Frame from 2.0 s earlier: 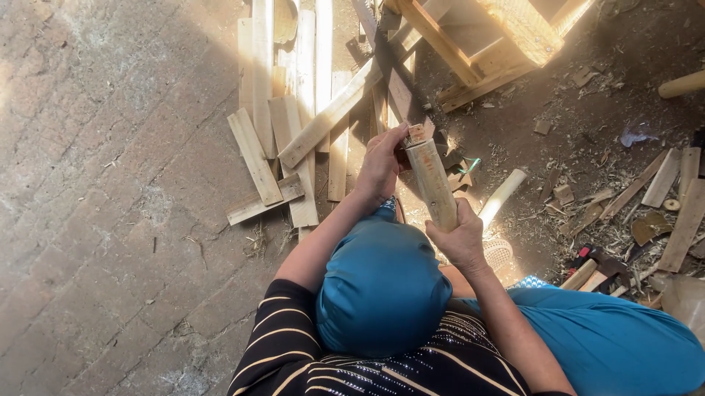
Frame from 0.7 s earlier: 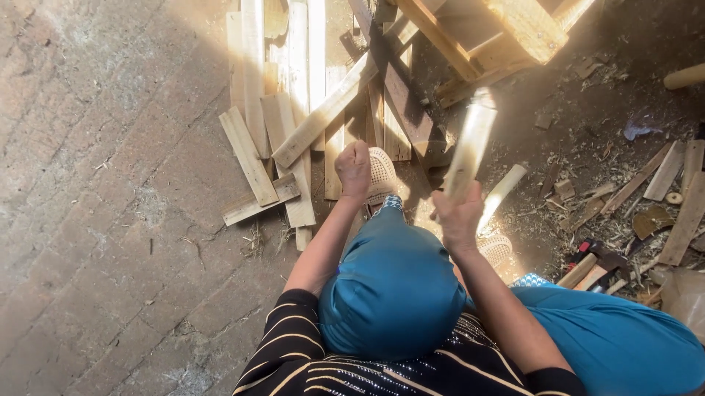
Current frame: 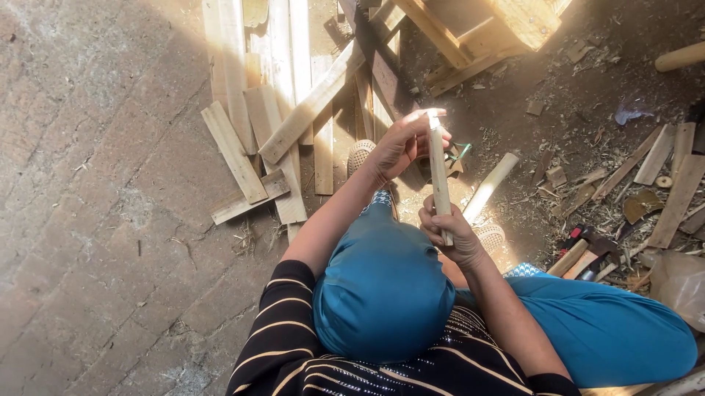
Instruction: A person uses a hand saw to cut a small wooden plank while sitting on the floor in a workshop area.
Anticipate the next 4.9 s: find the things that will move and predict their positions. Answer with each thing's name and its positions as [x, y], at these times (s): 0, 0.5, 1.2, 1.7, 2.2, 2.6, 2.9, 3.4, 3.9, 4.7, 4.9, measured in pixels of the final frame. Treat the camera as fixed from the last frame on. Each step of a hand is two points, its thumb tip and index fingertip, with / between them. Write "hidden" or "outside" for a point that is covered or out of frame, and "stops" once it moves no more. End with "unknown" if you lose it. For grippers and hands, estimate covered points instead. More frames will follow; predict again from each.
short wooden plank: [439, 176] [428, 171] [429, 176] [427, 173] [403, 171] [413, 175] [422, 176] [407, 158] [411, 159] [328, 119] [311, 94]
left hand: [423, 111]/[441, 112] [422, 126]/[422, 120] [413, 121]/[427, 135] [410, 136]/[410, 124] [418, 142]/[417, 132] [443, 149]/[437, 141] [449, 161]/[451, 151] [445, 143]/[429, 126] [432, 161]/[422, 145] [357, 114]/[345, 94] [337, 85]/[324, 61]
right hand: [431, 219]/[429, 208] [422, 217]/[412, 198] [419, 205]/[420, 202] [419, 201]/[422, 199] [448, 152]/[438, 137] [434, 150]/[434, 152] [448, 153]/[445, 164] [426, 172]/[429, 185] [454, 122]/[445, 136] [416, 153]/[434, 133] [410, 163]/[431, 127]

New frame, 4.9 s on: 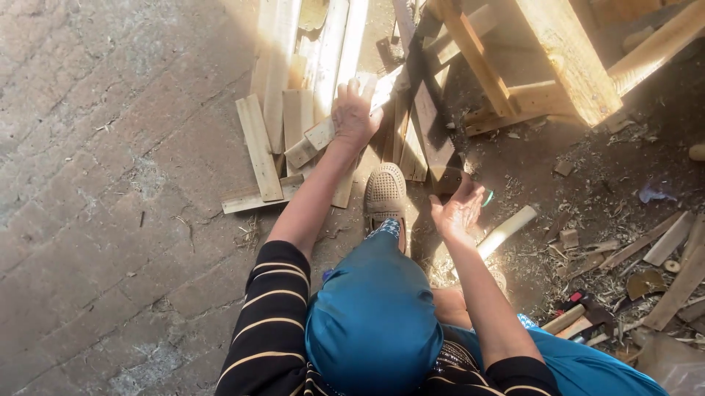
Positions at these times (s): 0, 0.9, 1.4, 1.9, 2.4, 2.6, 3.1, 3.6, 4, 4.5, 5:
short wooden plank: [352, 110] [363, 95] [357, 97] [357, 99] [356, 98] [356, 98] [351, 91] [362, 98] [360, 109] [362, 107] [370, 112]
hand saw: [432, 119] [440, 137] [429, 140] [424, 145] [433, 154] [432, 150] [427, 148] [427, 145] [435, 182] [434, 173] [437, 161]
left hand: [380, 107]/[374, 83] [377, 106]/[379, 64] [382, 108]/[374, 80] [371, 99]/[373, 82] [379, 102]/[374, 79] [372, 102]/[375, 80] [371, 87]/[375, 77] [375, 87]/[377, 76] [383, 111]/[380, 85] [388, 112]/[385, 88] [382, 104]/[388, 79]
right hand: [432, 198]/[462, 170] [451, 209]/[457, 189] [450, 209]/[454, 189] [456, 221]/[455, 190] [458, 218]/[466, 188] [456, 227]/[464, 212] [448, 229]/[450, 199] [451, 222]/[453, 190] [461, 253]/[465, 222] [460, 253]/[461, 223] [465, 246]/[464, 215]

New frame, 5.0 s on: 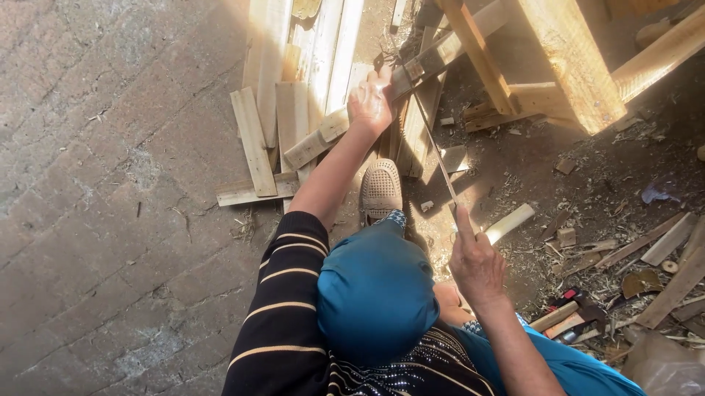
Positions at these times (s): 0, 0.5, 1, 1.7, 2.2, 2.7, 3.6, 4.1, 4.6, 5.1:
short wooden plank: [366, 103] [361, 103] [357, 102] [356, 103] [352, 104] [334, 96] [345, 87] [343, 83] [349, 84] [351, 82]
hand saw: [434, 148] [435, 155] [437, 166] [415, 162] [426, 164] [419, 173] [402, 128] [399, 123] [395, 85] [409, 107]
left hand: [378, 95]/[383, 70] [378, 99]/[377, 77] [387, 104]/[376, 77] [377, 105]/[368, 81] [366, 105]/[371, 77] [346, 95]/[354, 78] [363, 71]/[364, 65] [367, 55]/[360, 72] [369, 55]/[366, 72] [370, 48]/[369, 73]
right hand: [462, 235]/[461, 204] [469, 237]/[467, 203] [462, 249]/[467, 222] [421, 239]/[432, 216] [441, 240]/[446, 221] [450, 252]/[453, 228] [429, 223]/[439, 194] [419, 208]/[428, 180] [411, 165]/[417, 140] [423, 195]/[433, 166]

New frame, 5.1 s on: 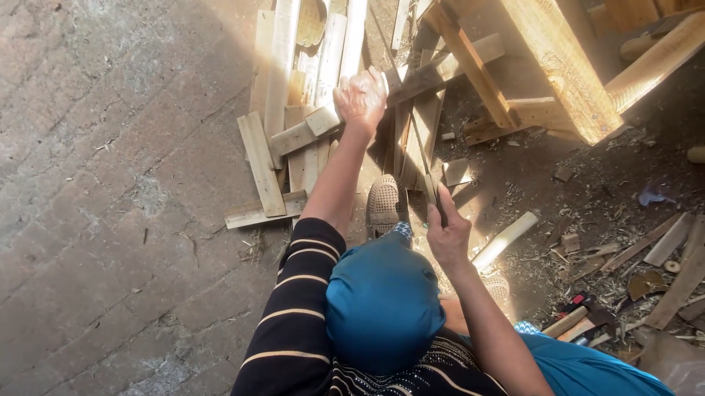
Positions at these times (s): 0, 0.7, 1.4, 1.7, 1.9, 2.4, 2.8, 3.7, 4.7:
short wooden plank: [355, 102] [351, 100] [396, 137] [467, 209] [545, 301] outside [588, 386] [567, 366] [550, 361]
hand saw: [413, 126] [404, 117] [469, 197] [462, 202] [504, 330] stops
left hand: [373, 70]/[372, 94] [368, 74]/[365, 78] [411, 173]/[395, 137] [484, 243]/[468, 212] [549, 334]/[517, 297] outside [567, 390]/[550, 371] [545, 369]/[532, 359] [511, 356]/[512, 347]
right hand: [429, 210]/[438, 182] [421, 202]/[428, 180] [470, 247]/[478, 230] [461, 252]/[474, 227] [528, 306]/[591, 272] outside outside/[615, 394] outside/[592, 377] outside/[586, 373]

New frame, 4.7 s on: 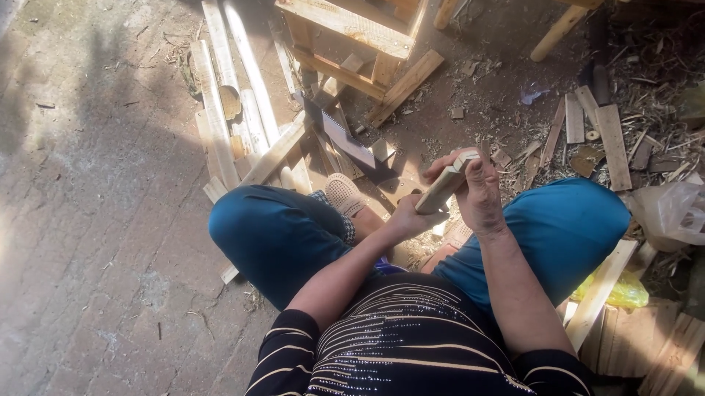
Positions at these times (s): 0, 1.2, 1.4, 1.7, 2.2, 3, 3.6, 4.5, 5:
short wooden plank: [444, 185] [462, 178] [440, 167] [339, 130] [270, 161] [278, 169] [276, 166] [285, 172] [286, 167]
hand saw: [356, 151] [356, 151] [356, 151] [356, 151] [342, 152] [282, 133] [287, 141] [320, 144] [310, 137]
left hand: [444, 218]/[442, 212] [451, 205]/[445, 194] [413, 189]/[411, 187] [308, 158]/[301, 157] [273, 167]/[266, 154] [291, 161]/[281, 150] [294, 162]/[280, 148] [300, 171]/[292, 165] [305, 158]/[296, 152]
right hand: [484, 159]/[448, 164] [516, 144]/[474, 155] [495, 138]/[457, 143] [427, 154]/[414, 168] [390, 214]/[396, 186] [350, 189]/[347, 167] [351, 192]/[344, 174] [358, 190]/[346, 174] [356, 187]/[353, 173]

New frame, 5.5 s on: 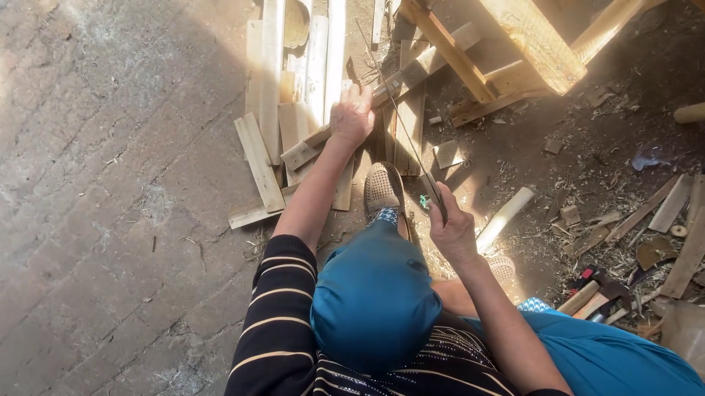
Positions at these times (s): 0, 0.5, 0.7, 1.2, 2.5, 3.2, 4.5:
short wooden plank: [350, 116] [354, 119] [352, 117] [354, 114] [365, 134] [558, 237] [535, 222]
hand saw: [407, 132] [407, 130] [411, 131] [404, 127] [423, 137] [438, 155] [438, 155]
left hand: [369, 109]/[367, 97] [372, 107]/[371, 94] [371, 111]/[374, 98] [371, 104]/[368, 95] [384, 134]/[375, 118] [437, 222]/[439, 200] [414, 210]/[414, 199]
right hand: [431, 205]/[438, 183] [436, 200]/[438, 178] [448, 207]/[450, 186] [431, 192]/[435, 174] [445, 199]/[455, 184] [544, 265]/[541, 268] [550, 220]/[539, 225]

